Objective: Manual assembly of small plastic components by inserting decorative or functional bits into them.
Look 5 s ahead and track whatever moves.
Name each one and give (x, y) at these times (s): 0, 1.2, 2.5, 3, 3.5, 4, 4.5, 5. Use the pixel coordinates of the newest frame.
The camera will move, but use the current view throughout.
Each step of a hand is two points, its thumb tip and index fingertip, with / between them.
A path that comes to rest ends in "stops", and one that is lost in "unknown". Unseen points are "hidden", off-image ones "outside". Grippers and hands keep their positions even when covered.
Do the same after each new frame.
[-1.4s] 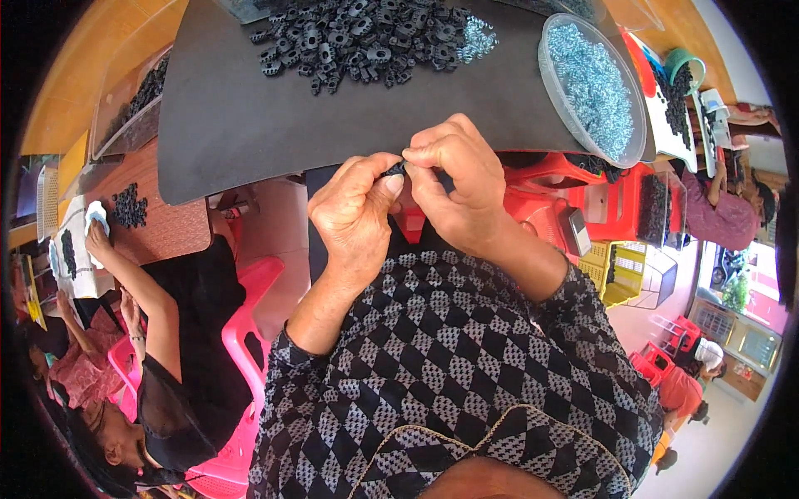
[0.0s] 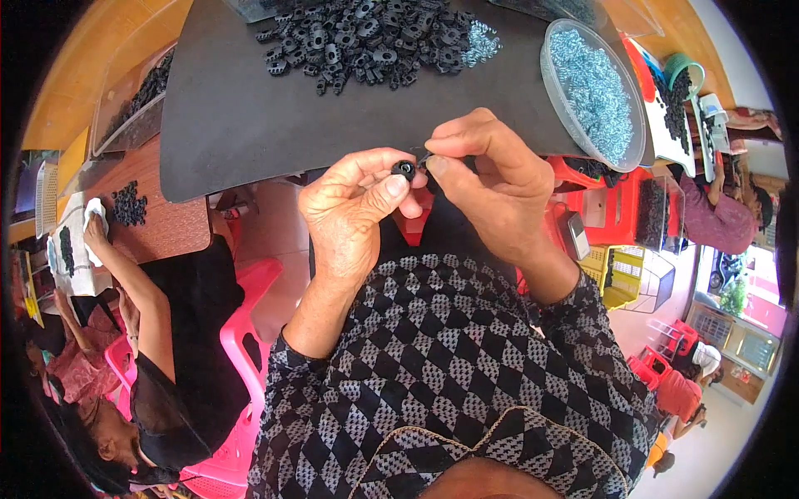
left hand: (405, 178)/(405, 155) (411, 181)/(407, 162) (402, 178)/(400, 157) (408, 189)/(406, 170) stops
right hand: (436, 161)/(439, 150) (427, 171)/(426, 166) (427, 163)/(426, 153) (417, 176)/(423, 171) (421, 179)/(425, 174) (420, 177)/(419, 173) (421, 180)/(424, 163) (409, 185)/(408, 156)

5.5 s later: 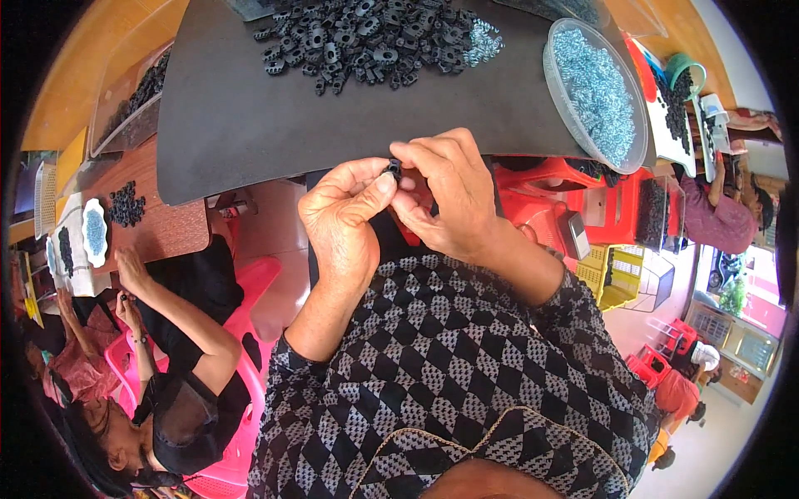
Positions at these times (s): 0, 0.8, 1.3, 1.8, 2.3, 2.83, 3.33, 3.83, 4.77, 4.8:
black plastic cord-lock housing: (393, 170) (406, 179) (406, 177) (461, 123) outside hidden hidden hidden hidden hidden
left hand: (391, 174)/(390, 164) (396, 185)/(406, 175) (396, 182)/(403, 170) (346, 145)/(337, 123) (262, 104)/(264, 73) (267, 106)/(267, 85) (265, 115)/(261, 96) (270, 120)/(265, 106) (346, 130)/(348, 108) (353, 130)/(356, 110)
right hand: (403, 190)/(401, 150) (405, 185)/(412, 149) (405, 185)/(415, 150) (462, 136)/(476, 96) outside (544, 9)/outside (498, 88)/(494, 76) (475, 79)/(484, 74) (484, 75)/(486, 65) (482, 76)/(484, 65)

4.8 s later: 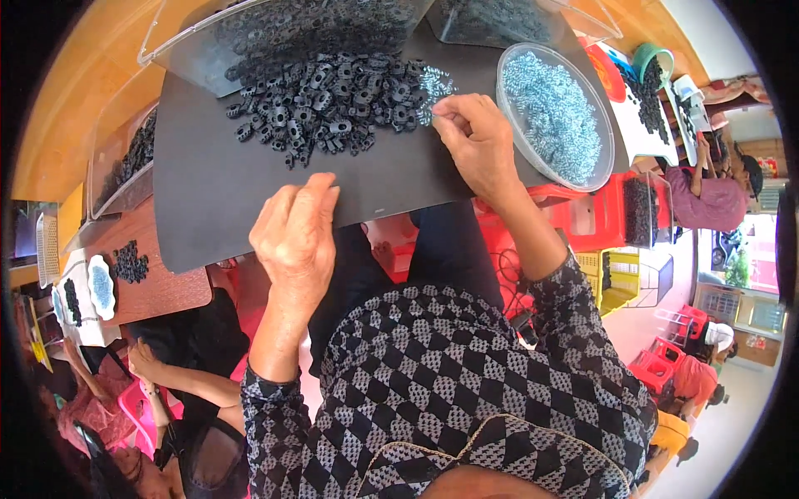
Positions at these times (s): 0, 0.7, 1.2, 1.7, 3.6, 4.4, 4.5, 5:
black plastic cord-lock housing: hidden (370, 176) (373, 188) (368, 193) (357, 200) stops
small silver-blue metal spring: hidden (398, 165) (381, 182) (369, 186) (359, 195) stops
left hand: (328, 194)/(326, 178) (372, 184)/(369, 165) (373, 195)/(369, 176) (361, 198)/(361, 178) (356, 206)/(354, 189) (357, 202)/(349, 183) stops
right hand: (442, 120)/(442, 110) (415, 164)/(413, 150) (398, 177)/(392, 169) (385, 187)/(383, 178) (382, 157)/(391, 145) (382, 193)/(377, 175) (375, 202)/(371, 184) (372, 209)/(370, 191)

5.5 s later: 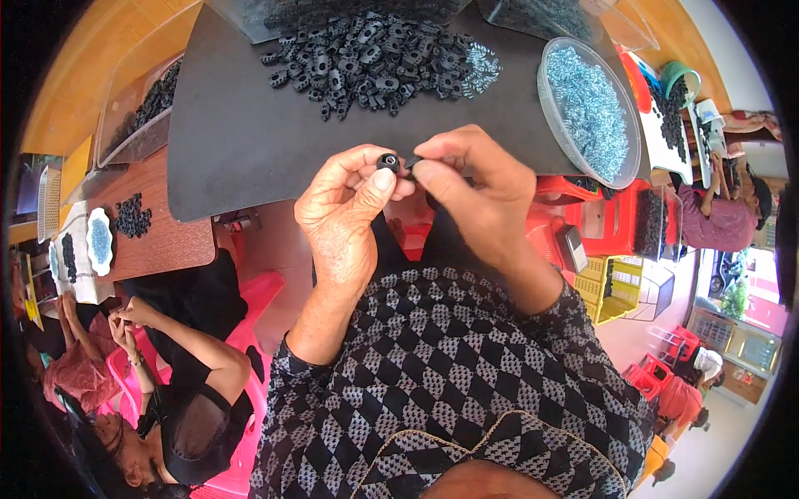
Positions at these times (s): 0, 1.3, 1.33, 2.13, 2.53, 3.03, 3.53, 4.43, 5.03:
black plastic cord-lock housing: (388, 163) (398, 170) (398, 170) (403, 181) (402, 179) (407, 175) (412, 176) (401, 188) (400, 186)
small silver-blue metal spring: (391, 160) hidden hidden hidden hidden (409, 171) hidden hidden hidden
small black plastic plunger: (411, 163) (410, 165) (409, 165) (409, 169) (409, 172) (428, 170) (421, 169) (411, 176) (405, 180)
left hand: (391, 170)/(385, 149) (402, 179)/(398, 157) (402, 180)/(398, 158) (406, 188)/(405, 174) (406, 185)/(406, 173) (408, 182)/(410, 160) (412, 183)/(412, 161) (400, 194)/(401, 175) (401, 190)/(400, 175)
right hand: (423, 169)/(426, 152) (429, 163)/(425, 151) (429, 163)/(424, 151) (424, 170)/(418, 163) (422, 175)/(424, 166) (439, 171)/(447, 154) (432, 174)/(437, 161) (415, 194)/(418, 176) (418, 176)/(415, 172)

